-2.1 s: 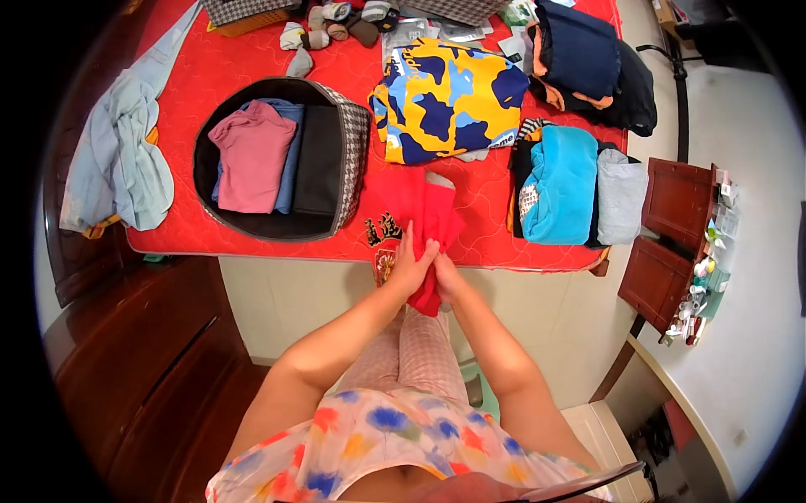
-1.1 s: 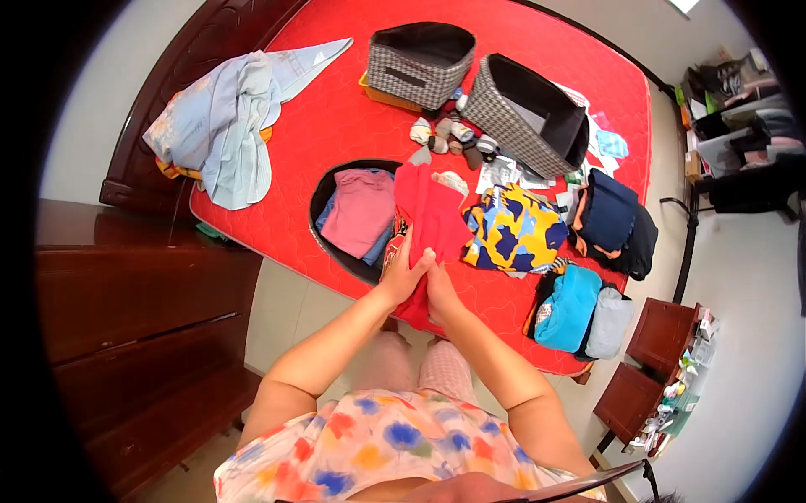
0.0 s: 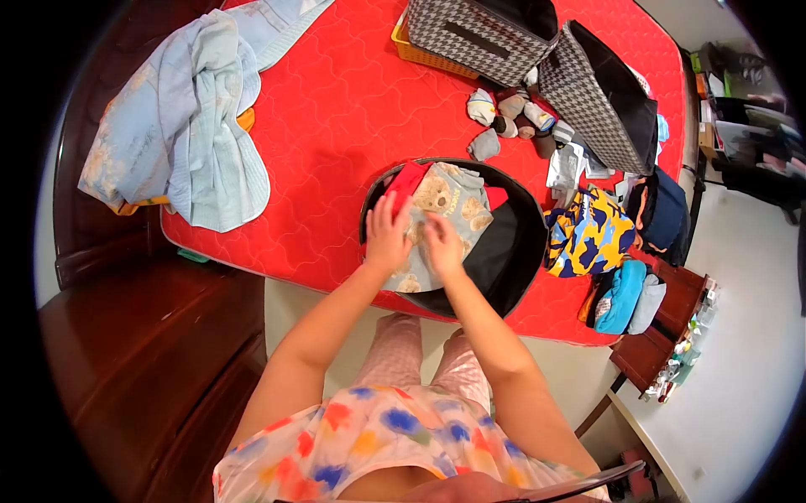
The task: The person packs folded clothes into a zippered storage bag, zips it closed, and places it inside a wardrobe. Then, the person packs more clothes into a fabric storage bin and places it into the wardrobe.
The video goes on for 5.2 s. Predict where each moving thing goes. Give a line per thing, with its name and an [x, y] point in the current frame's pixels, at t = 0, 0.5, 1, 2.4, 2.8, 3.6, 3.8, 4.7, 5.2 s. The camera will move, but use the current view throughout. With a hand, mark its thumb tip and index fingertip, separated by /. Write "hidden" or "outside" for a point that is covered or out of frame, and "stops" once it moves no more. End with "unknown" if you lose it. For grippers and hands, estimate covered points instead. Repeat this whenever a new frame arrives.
red and teddy-bear print folded clothes: [435, 220] [423, 223] [417, 225] [444, 210] stops
yellow camouflage and pale green folded clothes: [589, 231] [589, 231] [589, 231] [589, 231] [584, 226] [561, 257] [556, 270] [473, 264] [493, 239]
left hand: [410, 239]/[408, 198] [403, 248]/[385, 206] [381, 244]/[382, 224] [575, 276]/[576, 252] [576, 271]/[574, 243] [559, 263]/[539, 259] [547, 278]/[531, 262] [428, 286]/[423, 254] [460, 251]/[455, 232]
right hand: [422, 230]/[426, 215] [425, 215]/[433, 176] [427, 221]/[430, 190] [593, 245]/[612, 220] [587, 213]/[588, 172] [569, 302]/[574, 276] [569, 300]/[567, 283] [508, 258]/[494, 230] [517, 246]/[518, 223]

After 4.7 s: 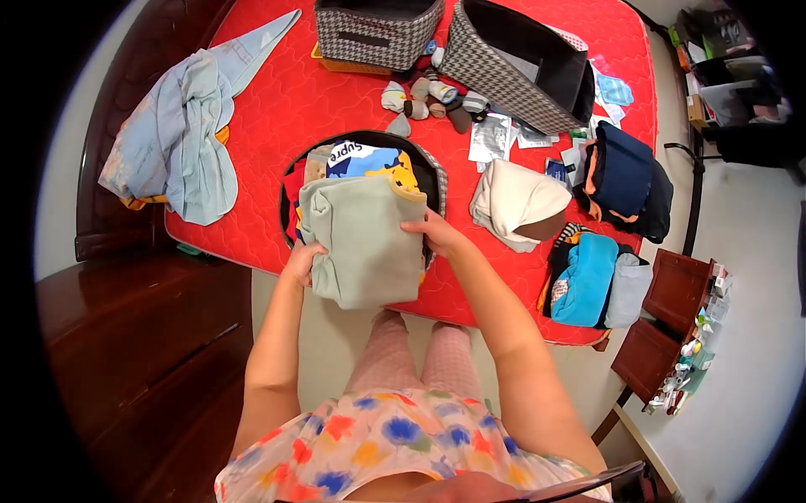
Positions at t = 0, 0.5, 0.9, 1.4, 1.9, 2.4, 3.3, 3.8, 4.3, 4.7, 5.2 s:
yellow camouflage and pale green folded clothes: [363, 229] [407, 216] [420, 215] [419, 214] [421, 213] [423, 207] [413, 210] stops
cream and brown folded clothes: [520, 204] [520, 204] [520, 204] [520, 204] [520, 204] [520, 204] [525, 192] [520, 199] [511, 206] [499, 220] [507, 260]
oval houndstooth fabric storage bin: [365, 201] [365, 201] [365, 201] [365, 201] [381, 202] [382, 199] [375, 205] stops
left hand: [325, 250]/[330, 226] [380, 230]/[381, 214] [397, 221]/[386, 199] [392, 218]/[399, 198] [429, 228]/[445, 205] [415, 249]/[435, 210] [505, 234]/[508, 215] [477, 218]/[484, 208] [501, 242]/[498, 226] [475, 228]/[474, 233] [502, 250]/[483, 246]
right hand: [402, 225]/[400, 203] [438, 223]/[446, 203] [442, 219]/[468, 202] [444, 218]/[467, 206] [469, 184]/[474, 181] [463, 220]/[475, 215] [535, 224]/[545, 205] [541, 241]/[538, 235] [522, 192]/[529, 164] [515, 210]/[529, 192] [527, 261]/[526, 259]

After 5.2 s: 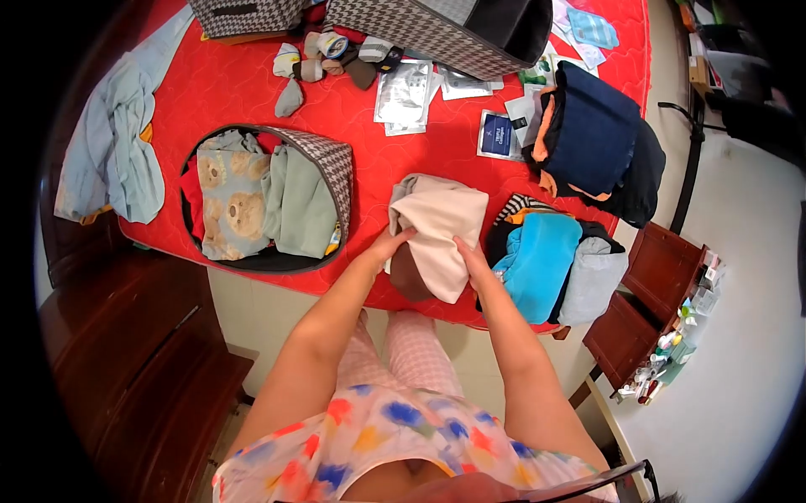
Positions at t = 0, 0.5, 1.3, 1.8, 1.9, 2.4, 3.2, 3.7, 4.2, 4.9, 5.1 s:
cream and brown folded clothes: [435, 235] [423, 234] [330, 206] [324, 197] [320, 197] [329, 188] [335, 212] [335, 212] [348, 270] stops
oval houndstooth fabric storage bin: [267, 199] [267, 199] [267, 199] [267, 199] [267, 199] [272, 194] [289, 213] [295, 231] [311, 238] stops
left hand: [418, 229]/[405, 219] [388, 263]/[381, 223] [299, 206]/[294, 194] [288, 192]/[273, 169] [290, 216]/[282, 188] [322, 234]/[334, 214] [300, 278]/[300, 270] [285, 274]/[281, 278] [333, 277]/[316, 250] [307, 264]/[287, 248] [282, 271]/[268, 267]
right hand: [454, 238]/[461, 232] [449, 253]/[465, 228] [338, 215]/[362, 207] [340, 205]/[366, 208] [340, 222]/[362, 224] [351, 260]/[345, 251] [336, 156]/[354, 147] [383, 223]/[400, 229] [380, 226]/[394, 216] [372, 220]/[389, 212] [382, 209]/[397, 207]

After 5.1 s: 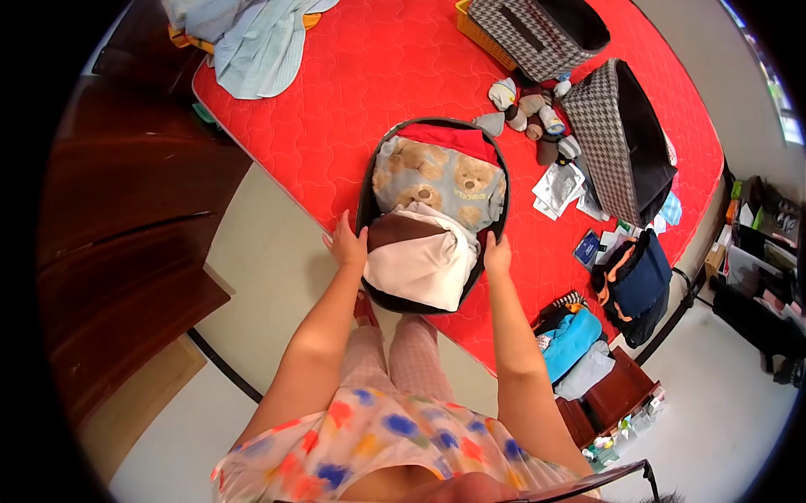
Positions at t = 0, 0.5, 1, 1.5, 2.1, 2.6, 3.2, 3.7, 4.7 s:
oval houndstooth fabric storage bin: [432, 216] [423, 231] [392, 248] [308, 296] [293, 351] [274, 356] [248, 332] [233, 323] [222, 289]
left hand: [364, 226]/[349, 213] [355, 230]/[350, 236] [317, 275]/[323, 282] [281, 358]/[291, 355] [293, 407]/[301, 402] [280, 404]/[288, 399] [234, 373]/[241, 370] [214, 354]/[220, 354] [204, 302]/[211, 303]
right hand: [490, 232]/[495, 236] [489, 231]/[494, 240] [467, 203]/[472, 217] [318, 216]/[341, 220] [257, 284]/[276, 279] [242, 289]/[262, 285] [234, 262]/[254, 266] [220, 263]/[243, 259] [278, 269]/[295, 266]

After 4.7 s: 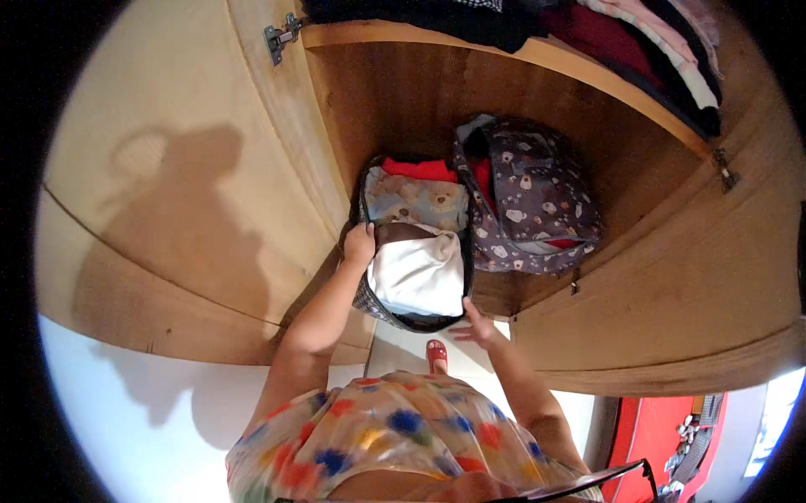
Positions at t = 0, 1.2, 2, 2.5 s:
oval houndstooth fabric storage bin: [411, 245] [422, 214] [417, 184] [424, 168]
left hand: [372, 223]/[367, 230] [394, 243]/[392, 245] [378, 218]/[384, 219] [409, 218]/[412, 217]
right hand: [467, 299]/[458, 309] [460, 264]/[457, 257] [447, 225]/[446, 217] [472, 232]/[474, 222]

